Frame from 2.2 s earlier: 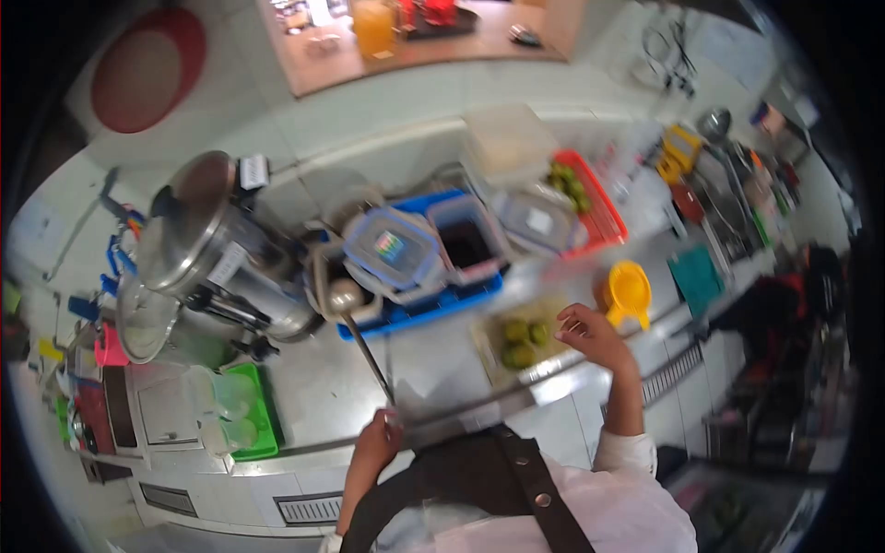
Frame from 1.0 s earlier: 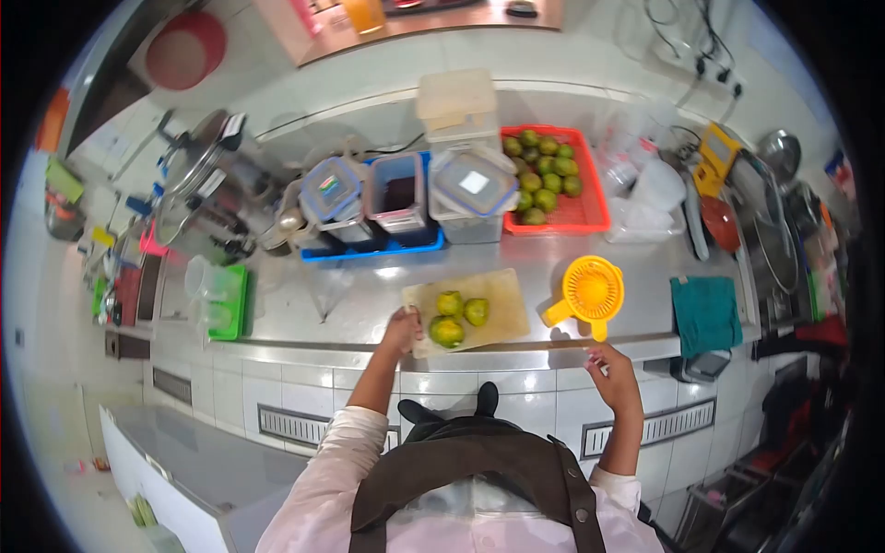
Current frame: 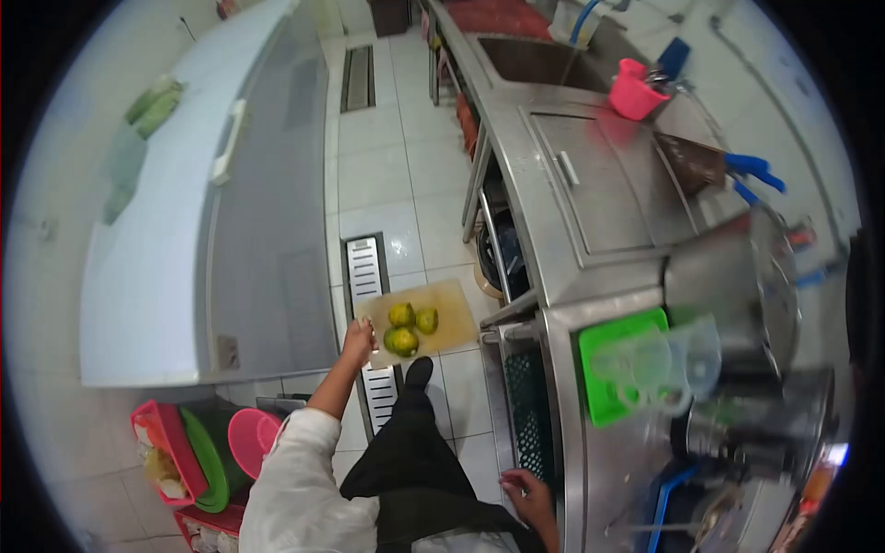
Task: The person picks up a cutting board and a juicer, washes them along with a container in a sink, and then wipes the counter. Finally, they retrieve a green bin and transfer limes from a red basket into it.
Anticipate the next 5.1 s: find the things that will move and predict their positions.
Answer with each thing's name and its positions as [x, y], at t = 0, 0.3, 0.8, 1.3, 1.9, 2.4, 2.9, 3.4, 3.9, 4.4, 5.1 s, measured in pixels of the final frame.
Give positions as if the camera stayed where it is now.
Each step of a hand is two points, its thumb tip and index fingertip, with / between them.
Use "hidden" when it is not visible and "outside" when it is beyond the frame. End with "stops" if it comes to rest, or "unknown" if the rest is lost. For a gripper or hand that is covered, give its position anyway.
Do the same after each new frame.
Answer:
yellowish plastic cutting board: [416, 322] [460, 249] [479, 256] [404, 318] outside outside stops
squeezed green lime piece: [401, 340] [453, 266] hidden hidden hidden hidden hidden hidden hidden hidden hidden
squeezed green lime piece: [401, 315] [453, 250] hidden hidden hidden hidden hidden hidden hidden hidden hidden
squeezed green lime piece: [426, 319] [468, 254] hidden hidden hidden hidden hidden hidden hidden hidden hidden
left hand: [371, 317]/[377, 319] [433, 244]/[436, 246] [470, 257]/[467, 253] [380, 300]/[383, 300] outside/[594, 550] outside outside outside outside outside outside
right hand: [504, 487]/[504, 478] [499, 418]/[499, 416] [485, 417]/[487, 415] [484, 435]/[484, 431] outside outside outside outside unknown

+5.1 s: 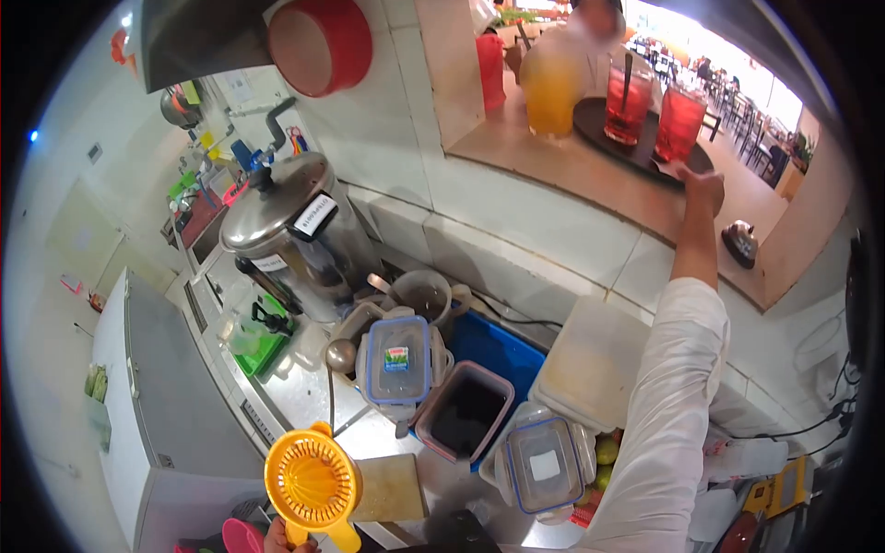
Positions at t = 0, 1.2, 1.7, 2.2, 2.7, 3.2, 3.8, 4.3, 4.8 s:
yellow juicer strainer top: [312, 478] [234, 473] [180, 466] [163, 445] [161, 412] [193, 364] [291, 348] [282, 342] [206, 357]
yellow juicer bowl with handle: [310, 491] [234, 484] [185, 472] [165, 452] [166, 417] [196, 377] [212, 388] [206, 386] [195, 386]
left hand: [313, 542]/[300, 514] [271, 528]/[265, 504] [218, 503]/[212, 491] [186, 480]/[183, 468] [185, 444]/[184, 439] [217, 399]/[213, 399] [224, 412]/[223, 412] [218, 410]/[217, 411] [212, 409]/[209, 410]
right hand: [684, 167]/[711, 175] [709, 194]/[714, 190] [233, 509]/[230, 490] [194, 474]/[200, 481] [184, 434]/[188, 440] [214, 381]/[214, 386] [299, 354]/[304, 351] [289, 353]/[292, 351] [221, 372]/[223, 372]

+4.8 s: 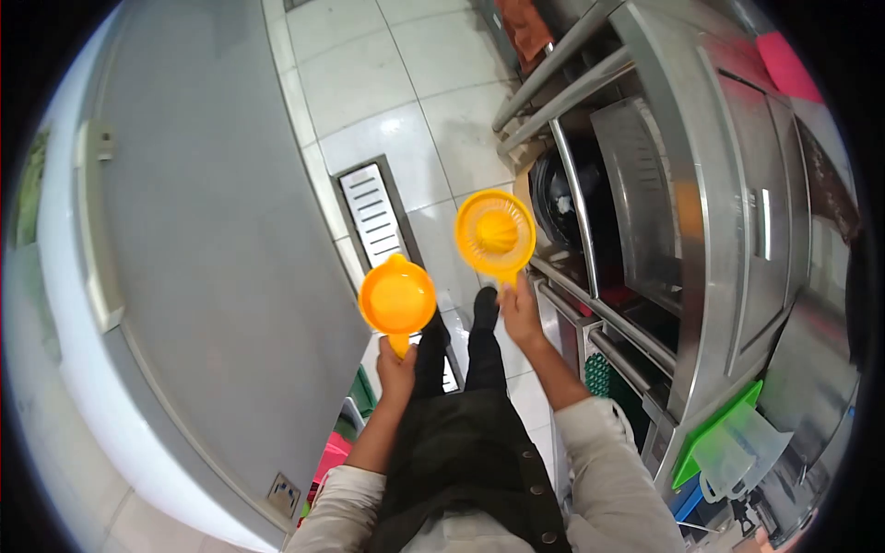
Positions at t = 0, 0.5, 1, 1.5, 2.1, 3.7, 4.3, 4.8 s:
yellowish plastic cutting board: [637, 535] [637, 535] [637, 535] outside [675, 519] [733, 536] [707, 551] outside
yellow juicer strainer top: [495, 232] [565, 446] outside outside outside [287, 131] hidden hidden
yellow juicer bowl with handle: [397, 297] [547, 454] outside outside outside [271, 167] outside hidden
left hand: [413, 345]/[396, 337] [510, 503]/[509, 477] outside outside outside [266, 306]/[246, 264] [589, 204]/[570, 91] [784, 140]/[744, 66]
right hand: [505, 284]/[503, 276] [569, 514]/[560, 499] outside/[590, 547] outside [642, 534]/[645, 533] [624, 275]/[611, 263] [634, 531]/[634, 517] [646, 549]/[642, 541]

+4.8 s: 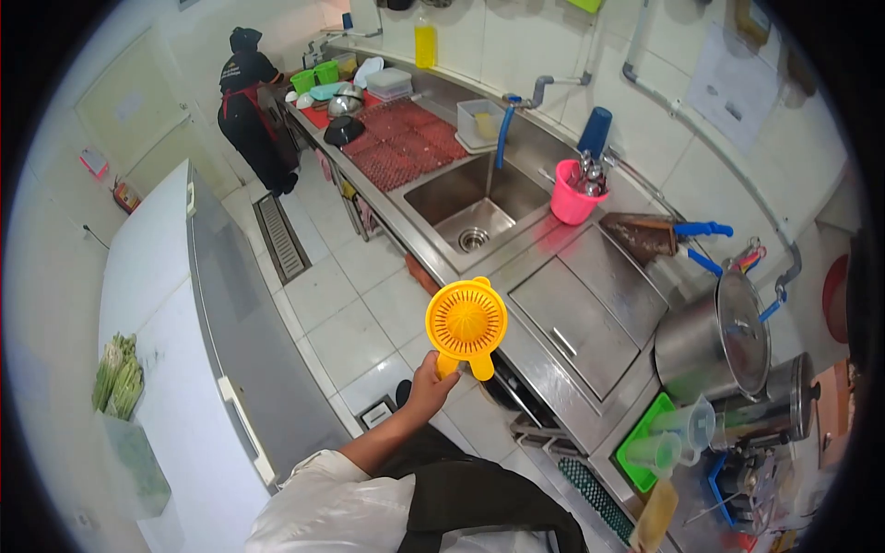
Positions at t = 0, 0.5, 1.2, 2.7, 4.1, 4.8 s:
yellowish plastic cutting board: [654, 517] [664, 382] [475, 166] [486, 197] stops
yellow juicer strainer top: [466, 319] [419, 193] [453, 197] [451, 213] stops
yellow juicer bowl with handle: [462, 330] [414, 200] [451, 201] [446, 219] stops
left hand: [459, 372]/[450, 361] [398, 220]/[396, 210] [443, 207]/[442, 203] [388, 141]/[384, 128] [424, 137]/[429, 126] [472, 115]/[463, 114]
right hand: [654, 536]/[652, 535] [690, 524]/outside [481, 204]/[490, 202] [484, 122]/[488, 124] [524, 140]/[516, 140] [506, 169]/[499, 169]

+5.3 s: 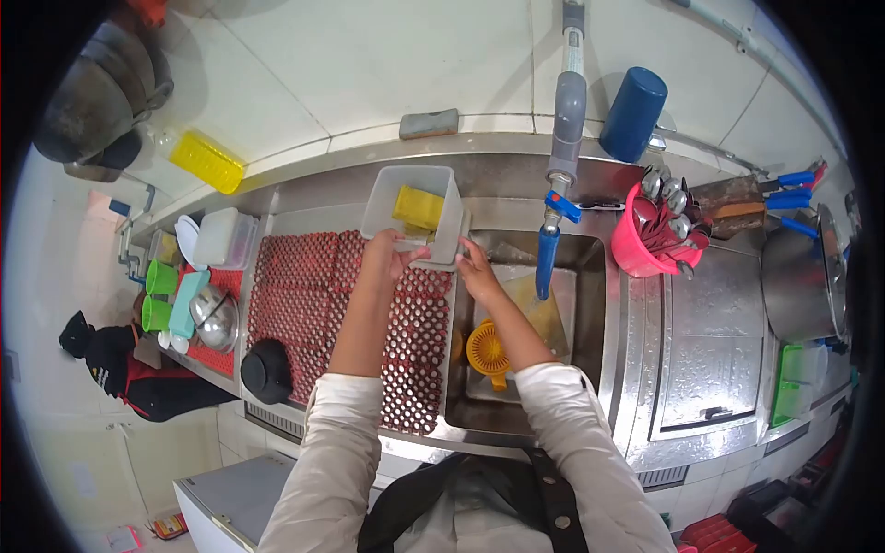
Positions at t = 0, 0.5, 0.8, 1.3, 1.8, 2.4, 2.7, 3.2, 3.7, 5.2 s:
translucent square soap container: [412, 212] [424, 257] [524, 347] [546, 313] [545, 334] [544, 315] [556, 319] [556, 311] [554, 317] [401, 241]
yellow sponge: [418, 207] [439, 246] [531, 341] [559, 306] [551, 325] [553, 307] [561, 313] [560, 307] [556, 314] [346, 243]
left hand: [399, 233]/[403, 228] [397, 289]/[404, 273] [495, 364]/[495, 340] [516, 322]/[520, 300] [519, 340]/[518, 314] [521, 328]/[515, 301] [527, 324]/[530, 297] [525, 306]/[536, 285] [525, 312]/[532, 289] [336, 331]/[347, 307]
right hand: [458, 257]/[461, 244] [547, 284]/[536, 278] [643, 305]/[639, 295] [556, 220]/[565, 204] [570, 253]/[567, 248] [575, 302]/[581, 289] [587, 325]/[594, 326] [584, 325]/[589, 322] [582, 334]/[585, 331] [438, 252]/[440, 243]

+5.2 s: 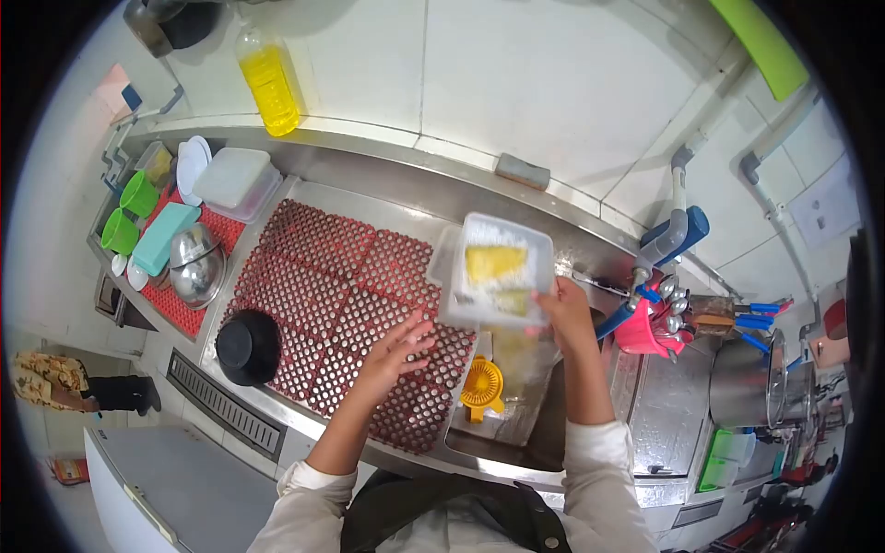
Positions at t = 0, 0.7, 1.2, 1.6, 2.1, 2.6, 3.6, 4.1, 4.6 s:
yellow juicer strainer top: [480, 382] [480, 382] [480, 382] [480, 382] [480, 382] [480, 382] [488, 374] [549, 349] [559, 352]
yellow juicer bowl with handle: [478, 391] [478, 391] [478, 391] [478, 391] [478, 391] [478, 391] [486, 383] [505, 361] [528, 364]
translucent square soap container: [501, 271] [474, 240] [478, 232] stops
yellow sponge: [495, 261] [488, 229] [513, 235] [514, 237] [494, 230] [502, 316] [506, 386] [543, 374] [528, 365]
blue tap valve handle: [647, 293] [647, 293] [644, 290] [628, 281] [630, 290] stops
left hand: [413, 337]/[418, 314] [466, 288]/[431, 263] [472, 280]/[440, 260] [467, 282]/[443, 260] [464, 293]/[437, 262] [427, 423]/[427, 398] [499, 398]/[494, 395] [490, 383]/[487, 379] [511, 389]/[505, 376]
right hand: [535, 294]/[534, 286] [588, 317]/[599, 306] [663, 320]/[650, 291] [629, 308]/[627, 284] [511, 253]/[508, 237] [475, 238]/[475, 234] [498, 396]/[508, 384] [541, 364]/[548, 364] [521, 371]/[527, 361]

